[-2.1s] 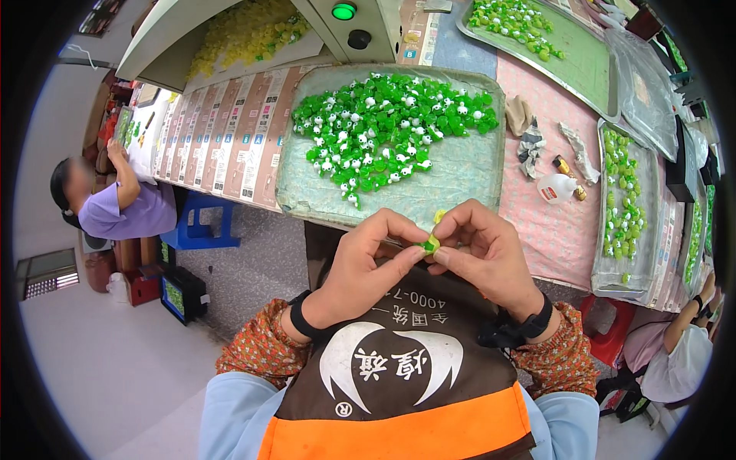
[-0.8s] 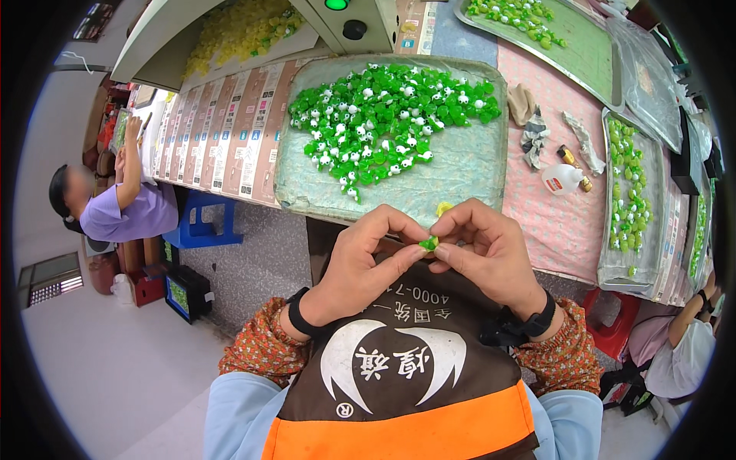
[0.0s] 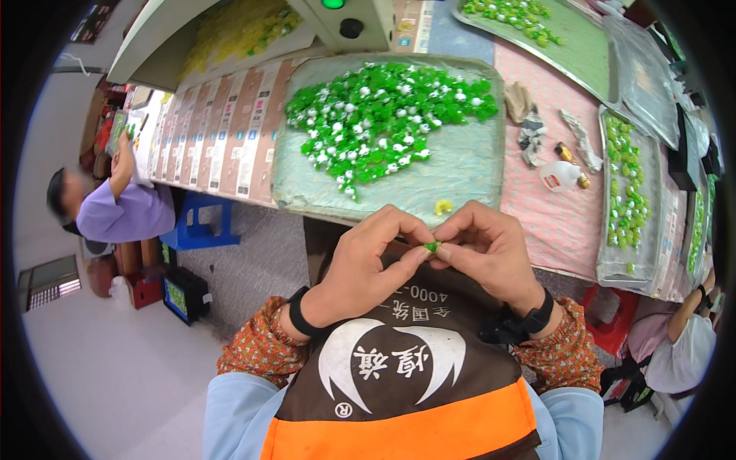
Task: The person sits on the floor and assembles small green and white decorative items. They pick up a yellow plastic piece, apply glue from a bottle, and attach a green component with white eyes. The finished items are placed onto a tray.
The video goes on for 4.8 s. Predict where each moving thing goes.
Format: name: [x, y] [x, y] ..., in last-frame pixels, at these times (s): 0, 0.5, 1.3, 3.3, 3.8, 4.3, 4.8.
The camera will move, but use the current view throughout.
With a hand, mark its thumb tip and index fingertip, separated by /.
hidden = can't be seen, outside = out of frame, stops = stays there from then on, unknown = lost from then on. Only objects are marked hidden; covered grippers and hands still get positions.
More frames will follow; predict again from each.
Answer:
white glue bottle: [559, 175] [559, 175] [554, 177] [550, 203] [562, 221] [556, 216] [549, 207]
left hand: [418, 249]/[422, 237] [362, 187]/[372, 182] [303, 114]/[305, 104] [226, 46]/[231, 43] [269, 7]/[262, 5] [280, 8]/[271, 7] [250, 24]/[252, 28]
right hand: [441, 247]/[441, 237] [631, 219]/[636, 210] [543, 182]/[553, 163] [538, 200]/[544, 190] [543, 228]/[563, 206] [546, 218]/[555, 207] [538, 210]/[548, 196]

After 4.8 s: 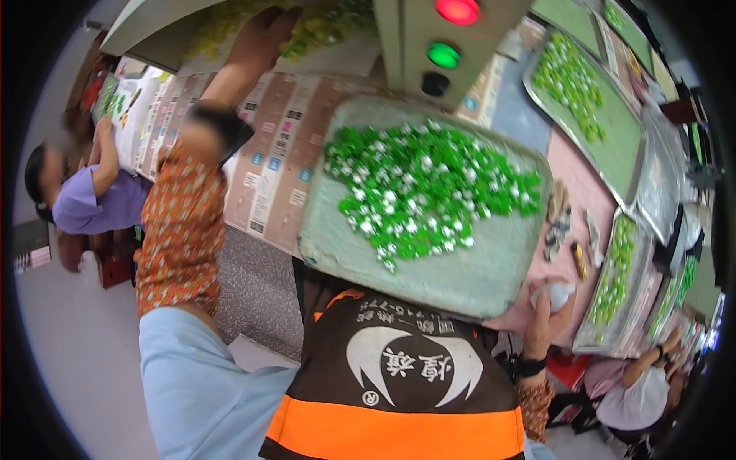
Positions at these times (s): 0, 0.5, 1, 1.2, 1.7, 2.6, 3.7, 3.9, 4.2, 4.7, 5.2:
white glue bottle: [554, 296] [558, 302] [546, 310] [544, 308] [543, 307] [553, 309] [550, 290] [547, 299] [543, 307] [475, 321] [457, 312]
handful of yellow plastic pieces: hidden hidden [498, 257] [513, 304] stops
left hand: [299, 18]/[295, 20] [498, 272]/[503, 261] [491, 249]/[492, 237] [495, 241]/[492, 227] [494, 273]/[489, 239] [351, 121]/[369, 122] [485, 266]/[490, 255] [507, 257]/[511, 245] [497, 265]/[496, 255] [434, 329]/[441, 317] [424, 331]/[428, 314]
right hand: [544, 291]/[553, 278] [545, 299]/[554, 285] [531, 310]/[541, 296] [529, 307]/[537, 296] [528, 308]/[537, 294] [541, 308]/[548, 297] [529, 286]/[544, 276] [527, 294]/[540, 285] [524, 304]/[538, 293] [444, 329]/[462, 308] [431, 328]/[443, 305]

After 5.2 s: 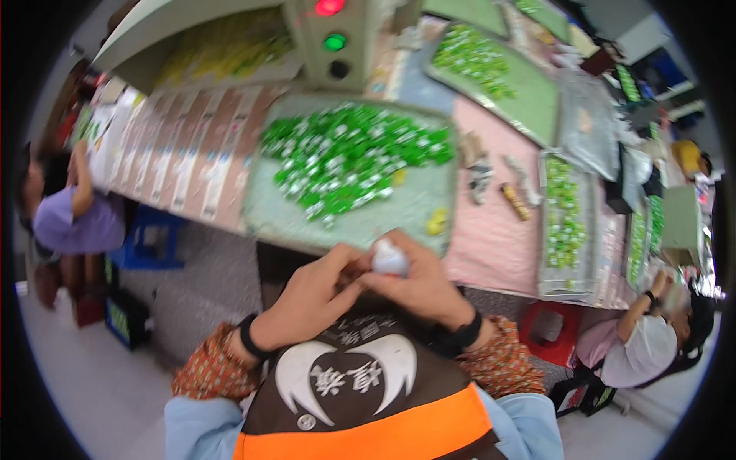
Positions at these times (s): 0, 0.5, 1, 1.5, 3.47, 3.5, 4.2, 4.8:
white glue bottle: [390, 260] [405, 245] [416, 246] [418, 250] [418, 301] [419, 301] [420, 295] [420, 292]
yellow plastic shell piece: hidden hidden [381, 258] [380, 250] [364, 267] [365, 266] [360, 259] [359, 256]
left hand: [360, 283]/[359, 264] [371, 268]/[369, 253] [381, 277]/[376, 244] [377, 266]/[379, 237] [351, 274]/[368, 251] [351, 274]/[367, 251] [349, 264]/[366, 246] [350, 266]/[359, 241]
right hand: [366, 278]/[375, 257] [378, 260]/[388, 242] [384, 251]/[400, 233] [386, 250]/[404, 234] [396, 312]/[409, 284] [396, 311]/[409, 284] [397, 300]/[412, 275] [398, 297]/[413, 272]

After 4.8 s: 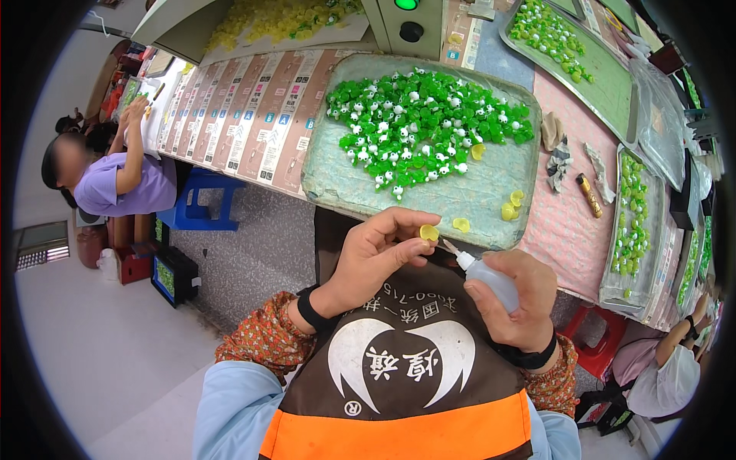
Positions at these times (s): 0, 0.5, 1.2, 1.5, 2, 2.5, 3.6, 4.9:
white glue bottle: [492, 284] [493, 285] [490, 282] [490, 283] [484, 288] [481, 290] [477, 289] [573, 211]
yellow plastic shell piece: [429, 233] [429, 232] [422, 226] [424, 232] [423, 240] [419, 238] [419, 237] [427, 249]
left hand: [420, 243]/[431, 218] [421, 242]/[433, 218] [407, 229]/[429, 214] [416, 244]/[427, 216] [417, 255]/[424, 224] [411, 251]/[418, 221] [412, 249]/[418, 221] [418, 264]/[423, 228]
right hand: [468, 285]/[488, 261] [469, 287]/[490, 262] [470, 289]/[491, 258] [470, 290]/[492, 258] [462, 295]/[484, 265] [457, 296]/[479, 266] [452, 296]/[473, 266] [564, 212]/[585, 189]

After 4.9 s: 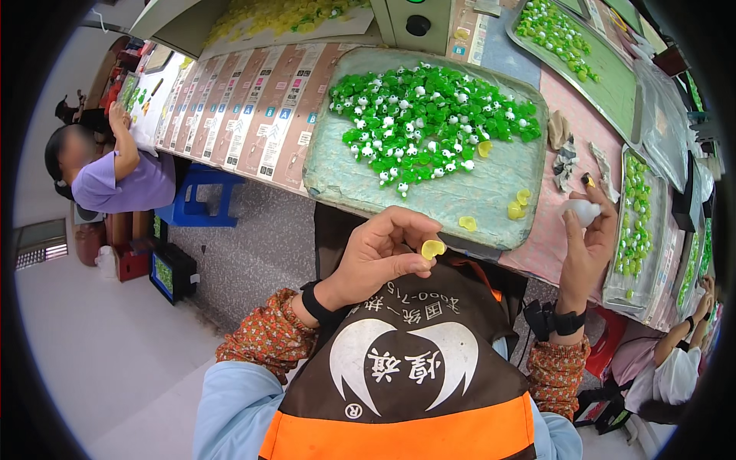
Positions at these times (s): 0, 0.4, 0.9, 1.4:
yellow plastic shell piece: [432, 248] [435, 260] [441, 288] [441, 293]
left hand: [423, 263]/[429, 227] [427, 274]/[435, 219] [432, 300]/[451, 211] [431, 302]/[458, 225]
right hand: [569, 212]/[590, 189] [594, 238]/[627, 225] [448, 309]/[429, 274] [446, 309]/[439, 287]

